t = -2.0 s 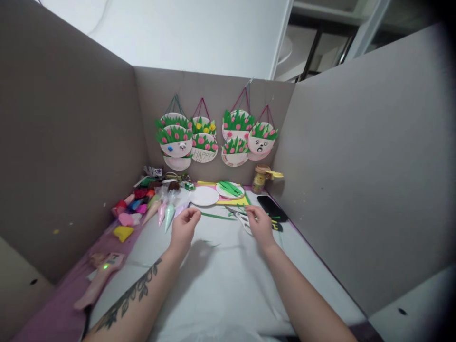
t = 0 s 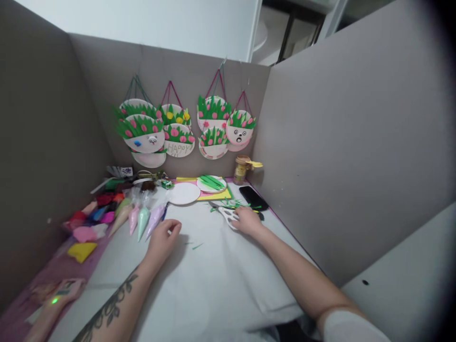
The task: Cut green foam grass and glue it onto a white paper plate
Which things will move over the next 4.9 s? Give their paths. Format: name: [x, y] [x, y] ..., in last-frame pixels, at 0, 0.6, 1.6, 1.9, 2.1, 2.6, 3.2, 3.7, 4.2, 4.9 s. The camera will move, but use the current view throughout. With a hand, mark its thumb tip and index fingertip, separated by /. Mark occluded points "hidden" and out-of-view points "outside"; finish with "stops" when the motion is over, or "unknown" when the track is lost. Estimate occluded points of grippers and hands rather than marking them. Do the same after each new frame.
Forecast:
white-handled scissors: [227, 214] [263, 223] [251, 238] stops
black and yellow utility knife: [255, 214] [255, 214] [255, 214] [255, 214] [255, 214] [255, 214] [255, 214] [237, 212] [252, 193] [144, 212]
left hand: [180, 226]/[181, 228] [179, 225]/[180, 226] [139, 215]/[135, 218] [143, 216]/[140, 218] [147, 218]/[145, 219] [148, 218]/[146, 218] [154, 218]/[152, 219] [155, 219]/[153, 219] [156, 218]/[156, 219] [163, 216]/[160, 217]
right hand: [233, 221]/[234, 218] [269, 231]/[270, 230] [149, 278]/[144, 247] [207, 216]/[209, 209] [248, 212]/[246, 212] [247, 226]/[246, 221] [240, 213]/[235, 208] [244, 216]/[242, 210] [252, 192]/[247, 190] [192, 256]/[188, 234]

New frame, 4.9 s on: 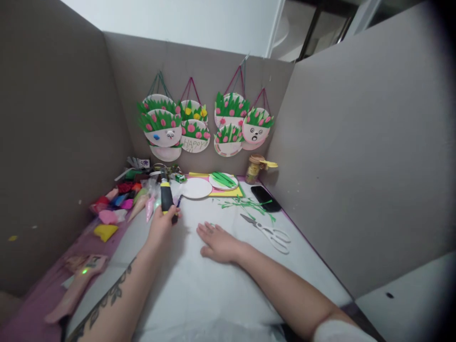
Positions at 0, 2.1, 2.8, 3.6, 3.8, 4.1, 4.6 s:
black and yellow utility knife: [167, 198] [107, 192] [144, 193] [167, 194] [163, 194] [166, 194] [162, 196]
green foam scraps: [243, 205] [243, 205] [246, 205] [245, 202] [245, 204] [268, 221] [268, 221]
left hand: [178, 206]/[174, 206] [137, 198]/[130, 199] [164, 202]/[159, 201] [177, 207]/[170, 206] stops
right hand: [203, 246]/[199, 226] [157, 175]/[159, 179] [204, 217]/[203, 204] [250, 204]/[244, 199] [251, 209]/[247, 206] [216, 217]/[212, 207] [213, 213]/[218, 205]

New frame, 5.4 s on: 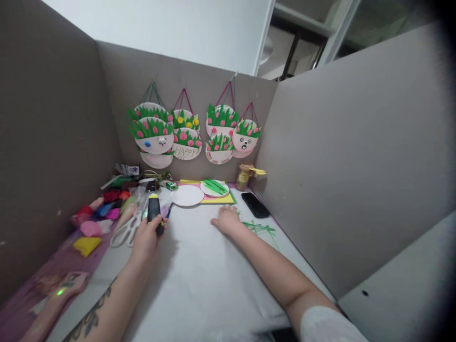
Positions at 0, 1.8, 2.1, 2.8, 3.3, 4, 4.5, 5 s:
black and yellow utility knife: [154, 208] [152, 210] [147, 210] [146, 213] [147, 211] [147, 215] [137, 221] [138, 221]
green foam scraps: [259, 229] [255, 239] [265, 238] [265, 238] [272, 249] [267, 248] hidden hidden
left hand: [163, 215]/[161, 215] [161, 215]/[160, 216] [156, 215]/[154, 215] [156, 218]/[154, 217] [156, 218]/[155, 216] [156, 222]/[154, 221] [146, 229]/[145, 226] [148, 229]/[147, 228]
right hand: [211, 218]/[219, 210] [240, 221]/[240, 218] [206, 215]/[212, 204] [205, 232]/[213, 215] [244, 222]/[250, 216] [259, 256]/[257, 232] unknown

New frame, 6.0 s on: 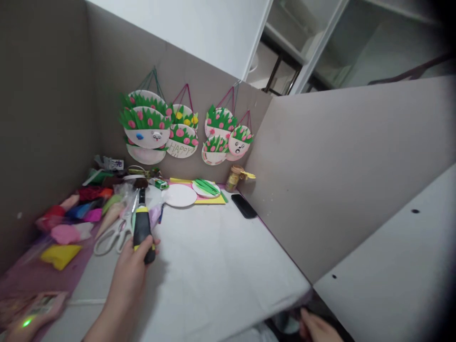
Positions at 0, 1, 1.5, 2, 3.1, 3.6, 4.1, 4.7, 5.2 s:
black and yellow utility knife: [142, 227] [153, 232] [130, 246] [192, 224] [250, 227] hidden hidden [239, 190] [239, 190]
bundle of green foam grass blades: [207, 187] [207, 187] [207, 187] [207, 187] [207, 187] [205, 186] [207, 187] [210, 184] [189, 212]
light green rectangular sheet: hidden hidden hidden hidden hidden hidden [201, 193] [203, 187] [180, 207]
left hand: [155, 235]/[151, 234] [156, 237]/[154, 236] [164, 240]/[161, 241] [180, 235]/[170, 227] [169, 232]/[170, 227] [162, 223]/[164, 217] [157, 225]/[161, 218] [164, 221]/[167, 216] [183, 205]/[181, 214]

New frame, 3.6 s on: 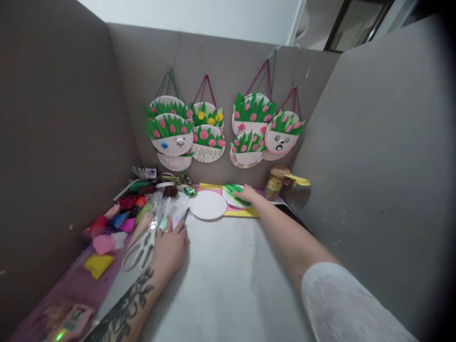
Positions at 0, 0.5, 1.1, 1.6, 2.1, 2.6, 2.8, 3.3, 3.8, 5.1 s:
bundle of green foam grass blades: [236, 193] [239, 193] [241, 191] [211, 232] [223, 215] [222, 217] [221, 218] [222, 218] [220, 217] [220, 226]
light green rectangular sheet: hidden [232, 199] [233, 195] [200, 227] [190, 222] [195, 232] [197, 229] [196, 216] stops
left hand: [185, 238]/[188, 230] [181, 240]/[186, 230] [187, 237]/[191, 230] [205, 221]/[204, 231] [193, 217]/[190, 227] [193, 231]/[189, 221] [196, 228]/[193, 219] [208, 236]/[207, 228] unknown
right hand: [233, 193]/[242, 187] [236, 199]/[240, 192] [239, 197]/[235, 196] [202, 228]/[199, 226] [212, 217]/[215, 212] [209, 220]/[212, 218] [210, 220]/[213, 214] [211, 218]/[212, 217] [215, 210]/[211, 217] [213, 220]/[209, 225]

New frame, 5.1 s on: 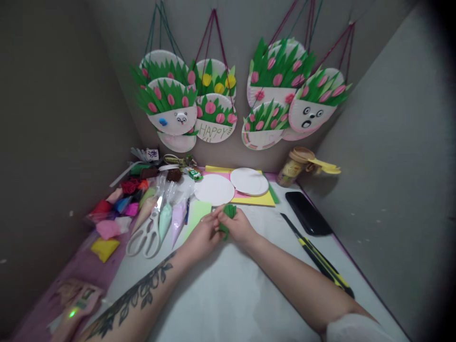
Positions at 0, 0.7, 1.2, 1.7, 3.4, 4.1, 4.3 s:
bundle of green foam grass blades: [227, 219] [233, 216] [236, 210] [218, 221] hidden [253, 180] [253, 180]
light green rectangular sheet: [197, 216] [197, 216] [202, 222] [205, 213] hidden [242, 180] hidden
white paper plate: [214, 189] [214, 189] [214, 189] [214, 189] [213, 189] [222, 208] [225, 208]
left hand: [224, 232]/[227, 230] [219, 223]/[224, 224] [198, 221]/[191, 215] [202, 229]/[203, 225] [210, 198]/[206, 196] [212, 221]/[211, 219] [206, 237]/[206, 226]
right hand: [219, 214]/[215, 217] [224, 214]/[227, 211] [226, 210]/[228, 209] [212, 218]/[212, 221] unknown

